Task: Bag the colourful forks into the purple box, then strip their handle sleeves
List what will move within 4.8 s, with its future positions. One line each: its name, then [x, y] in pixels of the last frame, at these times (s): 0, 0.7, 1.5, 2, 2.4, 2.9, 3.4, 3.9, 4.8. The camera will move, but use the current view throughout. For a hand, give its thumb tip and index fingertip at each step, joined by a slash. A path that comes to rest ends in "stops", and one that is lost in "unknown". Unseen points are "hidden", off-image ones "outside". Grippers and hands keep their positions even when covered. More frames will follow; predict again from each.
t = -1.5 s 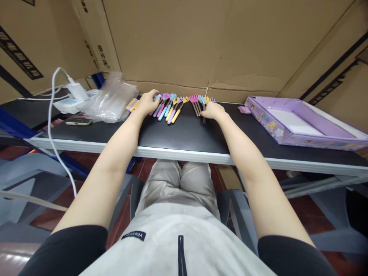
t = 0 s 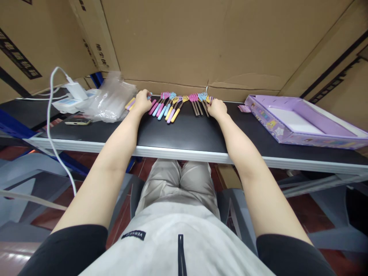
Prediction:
pink-headed fork: [158, 105] [158, 105] [158, 105] [158, 105] [158, 105] [162, 103] [157, 97] [182, 96] [203, 103]
blue handle sleeve: [149, 98] hidden hidden hidden hidden hidden hidden hidden [148, 106]
pink handle sleeve: [156, 110] [156, 110] [156, 110] [156, 110] [156, 110] [160, 113] [156, 103] [169, 100] [184, 103]
left hand: [150, 101]/[151, 96] [151, 107]/[151, 101] [157, 103]/[154, 102] [160, 106]/[154, 103] [159, 105]/[154, 104] [164, 107]/[155, 105] [157, 105]/[154, 103] [168, 100]/[167, 101] [179, 105]/[182, 106]
right hand: [208, 106]/[208, 106] [205, 107]/[206, 105] [201, 107]/[202, 102] [202, 107]/[202, 103] [202, 107]/[202, 104] [202, 107]/[202, 104] [201, 108]/[201, 104] [196, 104]/[196, 91] [185, 102]/[184, 107]

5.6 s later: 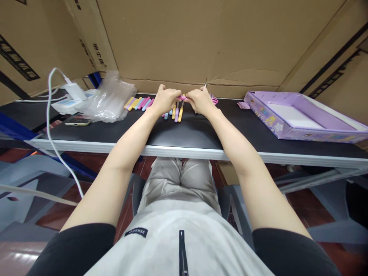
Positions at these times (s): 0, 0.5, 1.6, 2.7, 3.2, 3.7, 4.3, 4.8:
pink-headed fork: [202, 99] [202, 98] [216, 87] [203, 103] stops
pink handle sleeve: [182, 98] [182, 97] [150, 91] [153, 94] [155, 98] hidden hidden hidden
blue handle sleeve: [159, 110] [159, 110] [159, 110] [159, 110] [159, 110] [159, 110] [159, 107] [159, 101]
left hand: [176, 99]/[180, 101] [175, 97]/[179, 99] [152, 88]/[151, 89] [152, 101]/[156, 92] [153, 108]/[159, 99] [158, 105]/[159, 106] [161, 109]/[161, 105] [161, 104]/[159, 99]
right hand: [184, 98]/[183, 102] [184, 97]/[182, 100] [212, 86]/[210, 88] [205, 105]/[196, 105] stops

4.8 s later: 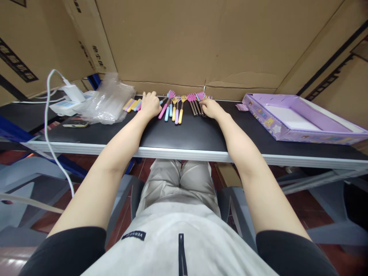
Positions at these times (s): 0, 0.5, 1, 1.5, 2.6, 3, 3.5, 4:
blue-headed fork: [162, 100] [161, 94] [166, 91] [171, 93] [201, 103] [200, 103] [199, 100] [234, 89]
blue handle sleeve: [158, 102] [157, 96] [160, 97] [164, 99] [183, 104] [183, 104] [182, 100] [141, 89]
left hand: [160, 105]/[158, 101] [158, 98]/[156, 94] [158, 98]/[157, 100] [162, 100]/[162, 104] [178, 107]/[181, 106] [178, 106]/[181, 107] [177, 101]/[180, 103] [142, 88]/[143, 89]
right hand: [202, 105]/[196, 104] [202, 105]/[196, 104] [202, 105]/[195, 104] [202, 105]/[196, 104] [185, 106]/[181, 106] [184, 104]/[181, 108] [181, 100]/[181, 104] [232, 82]/[228, 88]

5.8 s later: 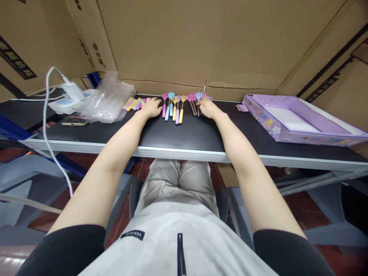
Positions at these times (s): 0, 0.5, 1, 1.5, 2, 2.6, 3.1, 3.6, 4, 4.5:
pink-headed fork: [164, 106] [164, 106] [164, 105] [166, 93] [187, 103] [200, 102] [201, 98] [202, 98] stops
pink handle sleeve: [164, 111] [164, 111] [164, 110] [164, 101] [179, 103] [182, 102] [183, 100] stops
left hand: [162, 107]/[162, 101] [168, 109]/[166, 109] [164, 111]/[162, 111] [163, 106]/[163, 105] [169, 103]/[173, 102] [178, 103]/[180, 106] [178, 100]/[181, 102] [178, 99]/[181, 100] [175, 99]/[180, 101] [172, 99]/[177, 100]
right hand: [201, 106]/[193, 106] [195, 111]/[192, 108] [195, 107]/[192, 109] [193, 104]/[190, 103] [188, 107]/[182, 98] [184, 103]/[182, 106] [187, 99]/[185, 103] [188, 98]/[186, 102] [190, 99]/[188, 102] [192, 99]/[190, 102]

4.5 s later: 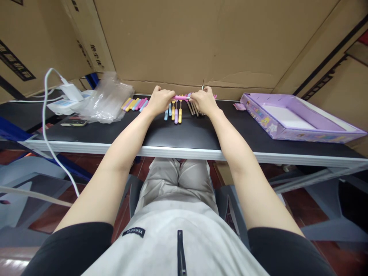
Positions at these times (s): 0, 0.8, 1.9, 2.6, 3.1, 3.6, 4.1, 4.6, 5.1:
pink-headed fork: [202, 97] [209, 94] [200, 103] [198, 104] [194, 102] [192, 100] stops
pink handle sleeve: [181, 97] [155, 96] [157, 104] [157, 104] [158, 104] [153, 110] hidden hidden hidden
left hand: [170, 98]/[175, 100] [156, 98]/[157, 96] [157, 106]/[158, 104] [157, 106]/[159, 104] [157, 107]/[159, 105] [164, 107]/[161, 104] [167, 108]/[163, 109] stops
right hand: [190, 98]/[188, 101] [205, 93]/[203, 94] [201, 107]/[192, 103] [193, 124]/[191, 109] [194, 114]/[192, 106] [193, 113]/[192, 105] [187, 116]/[190, 106] [186, 116]/[188, 105] unknown

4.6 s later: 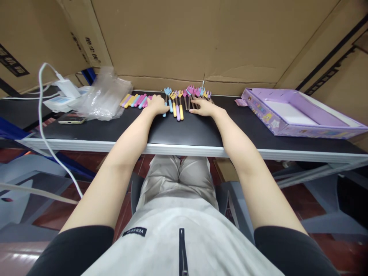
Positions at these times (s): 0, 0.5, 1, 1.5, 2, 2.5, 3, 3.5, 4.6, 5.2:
blue-headed fork: [166, 102] [167, 102] [166, 99] [167, 98] [167, 98] [167, 98] [169, 94] [188, 100] [201, 99] [200, 96]
left hand: [166, 107]/[164, 106] [167, 107]/[166, 105] [167, 104]/[165, 103] [167, 104]/[166, 104] [167, 104]/[166, 104] [168, 104]/[166, 104] [168, 103]/[169, 102] [171, 100]/[174, 98] [177, 101]/[183, 98] [179, 102]/[183, 100]

